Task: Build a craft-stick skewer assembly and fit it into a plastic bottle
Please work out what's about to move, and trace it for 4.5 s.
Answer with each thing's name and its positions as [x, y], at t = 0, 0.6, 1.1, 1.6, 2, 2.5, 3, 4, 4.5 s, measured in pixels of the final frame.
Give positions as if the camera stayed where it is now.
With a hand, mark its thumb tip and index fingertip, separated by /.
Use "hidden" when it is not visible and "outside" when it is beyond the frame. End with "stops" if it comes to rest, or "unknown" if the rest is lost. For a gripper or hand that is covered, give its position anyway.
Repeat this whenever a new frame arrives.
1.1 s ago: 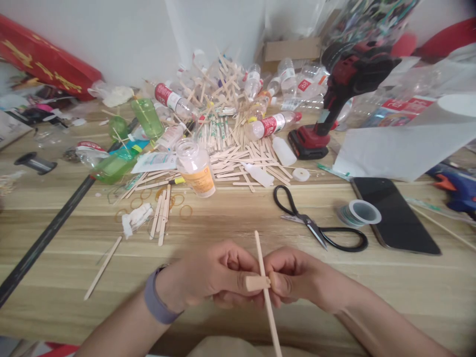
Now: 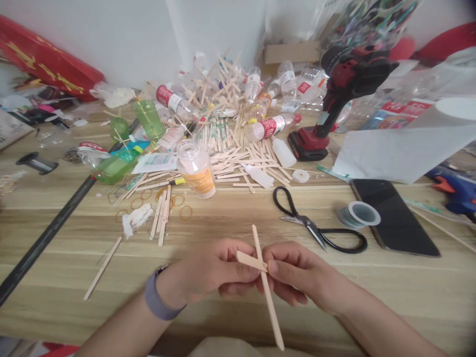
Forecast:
wooden skewer with crossed craft sticks: [263, 269] [262, 275] [262, 274] [261, 255] [256, 240] [247, 232] [249, 234] [247, 230] [250, 236]
left hand: [271, 272]/[263, 290] [275, 283]/[272, 299] [275, 281]/[271, 295] [267, 256]/[263, 276] [261, 239]/[260, 259] [254, 230]/[253, 247] [255, 234]/[256, 251] [255, 231]/[251, 245] [255, 232]/[250, 250]
right hand: [264, 263]/[269, 290] [263, 270]/[271, 297] [262, 271]/[274, 297] [263, 247]/[271, 271] [265, 232]/[271, 260] [261, 237]/[260, 256] [262, 244]/[268, 267] [273, 228]/[279, 242] [280, 223]/[271, 217]

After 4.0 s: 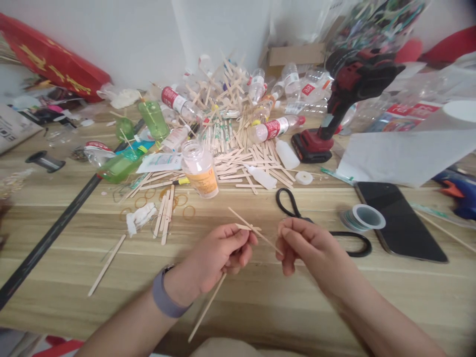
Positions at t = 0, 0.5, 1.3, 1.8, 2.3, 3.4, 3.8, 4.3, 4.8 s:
wooden skewer with crossed craft sticks: [249, 231] [252, 237] [261, 255] [261, 252] [259, 247] [247, 235] [250, 239] stops
left hand: [258, 231]/[253, 246] [258, 233]/[252, 250] [274, 254]/[267, 276] [268, 253]/[263, 274] [267, 246]/[261, 268] [260, 234]/[256, 255] [261, 236]/[259, 257] [260, 237]/[260, 256] [269, 237]/[272, 238]
right hand: [275, 229]/[281, 243] [282, 224]/[274, 219] [269, 251]/[259, 259] [267, 254]/[261, 270] [264, 250]/[263, 267] [278, 279]/[253, 231] [275, 278]/[252, 234] [267, 287]/[253, 235] [307, 218]/[293, 218]

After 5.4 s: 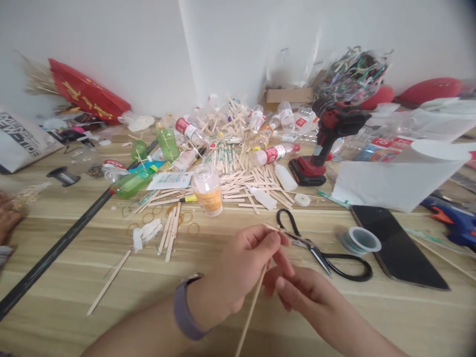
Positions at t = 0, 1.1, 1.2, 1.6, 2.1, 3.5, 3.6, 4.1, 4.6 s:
wooden skewer with crossed craft sticks: [263, 270] [435, 215] [453, 215] [403, 225] [291, 248] [284, 261] [284, 262] [283, 276] [257, 261]
white plastic bottle cap: [302, 199] [316, 203] [307, 215] [284, 262] [287, 258] [298, 237] [297, 238] [290, 241] [260, 220]
left hand: [285, 230]/[288, 246] [317, 209]/[312, 202] [308, 222]/[308, 213] [291, 279]/[290, 247] [300, 273]/[290, 238] [288, 252]/[284, 251] [287, 252]/[284, 254] [297, 258]/[291, 271] [261, 233]/[257, 222]
right hand: [270, 274]/[271, 298] [408, 225]/[379, 233] [413, 225]/[385, 232] [354, 233]/[339, 239] [304, 247]/[288, 240] [306, 236]/[285, 237] [305, 237]/[284, 237] [299, 238]/[285, 236] [283, 248]/[272, 247]

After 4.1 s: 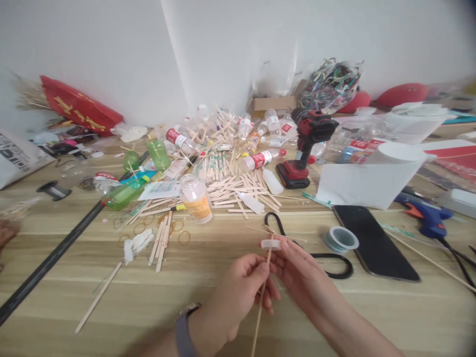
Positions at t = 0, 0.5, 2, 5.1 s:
wooden skewer with crossed craft sticks: [265, 278] [244, 267] [239, 267] [239, 267]
white plastic bottle cap: [271, 244] [246, 225] [240, 224] [240, 224]
small spool of green wire: [341, 240] [341, 240] [322, 234] [315, 204]
left hand: [276, 260]/[275, 273] [246, 238]/[245, 227] [294, 265]/[301, 277] unknown
right hand: [279, 240]/[268, 239] [267, 251]/[259, 250] [305, 254]/[307, 251] unknown

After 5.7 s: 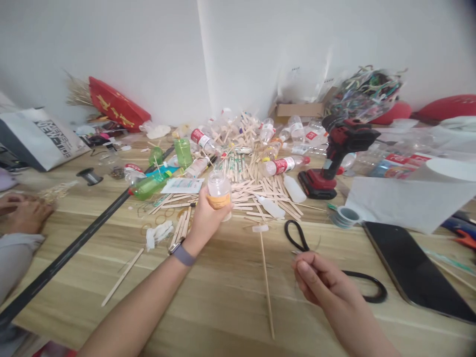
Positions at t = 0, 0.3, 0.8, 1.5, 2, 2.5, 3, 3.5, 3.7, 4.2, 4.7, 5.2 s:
clear bottle with orange label: [219, 193] [235, 252] [243, 269] [245, 289] [247, 297] [246, 295] [246, 295] [248, 297] [249, 299] [249, 301] [252, 304] [250, 305]
short piece of thin wire: [312, 254] [299, 266] [264, 298] [296, 266] [291, 265] [284, 274] [286, 287] [279, 285] [277, 285] [271, 282] [265, 276] [264, 274]
left hand: [232, 204]/[211, 185] [224, 231]/[230, 227] [232, 234]/[259, 255] [228, 235]/[265, 261] [232, 239]/[267, 265] [231, 238]/[266, 265] [231, 238]/[265, 264] [232, 241]/[265, 262] [234, 241]/[265, 263] [235, 242]/[264, 261] [237, 245]/[262, 261] [234, 246]/[266, 273]
right hand: [297, 258]/[297, 276] [298, 259]/[296, 272] [274, 297]/[268, 303] [306, 274]/[311, 289] [296, 263]/[298, 277] [291, 280]/[297, 303] [298, 285]/[309, 311] [288, 288]/[286, 298] [288, 285]/[286, 297] [279, 278]/[278, 292] [270, 271]/[268, 280] [261, 266]/[273, 282]

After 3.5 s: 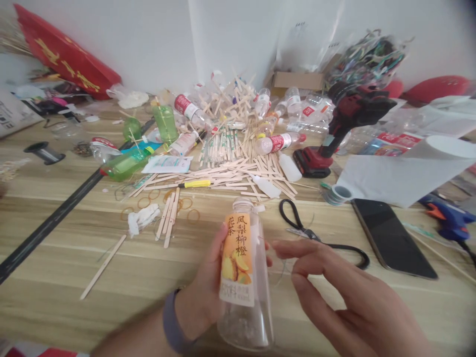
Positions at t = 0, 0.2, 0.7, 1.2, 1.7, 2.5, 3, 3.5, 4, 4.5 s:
short piece of thin wire: [284, 270] [282, 269] [276, 267] [267, 259] [267, 257] [259, 246] [259, 238] [264, 238] hidden hidden
left hand: [228, 223]/[264, 244] [230, 223]/[265, 245] [231, 224]/[264, 243] [233, 227]/[261, 242] [229, 227]/[267, 255] [228, 226]/[270, 259] [227, 226]/[268, 257] [230, 226]/[270, 256] [230, 226]/[267, 260] [230, 228]/[272, 266]
right hand: [294, 273]/[293, 283] [294, 269]/[294, 282] [285, 262]/[284, 277] [273, 254]/[270, 263] [264, 250]/[275, 264] [274, 244]/[276, 218] [273, 249]/[275, 222] [269, 250]/[272, 223] [270, 252]/[272, 225] [270, 254]/[273, 220]

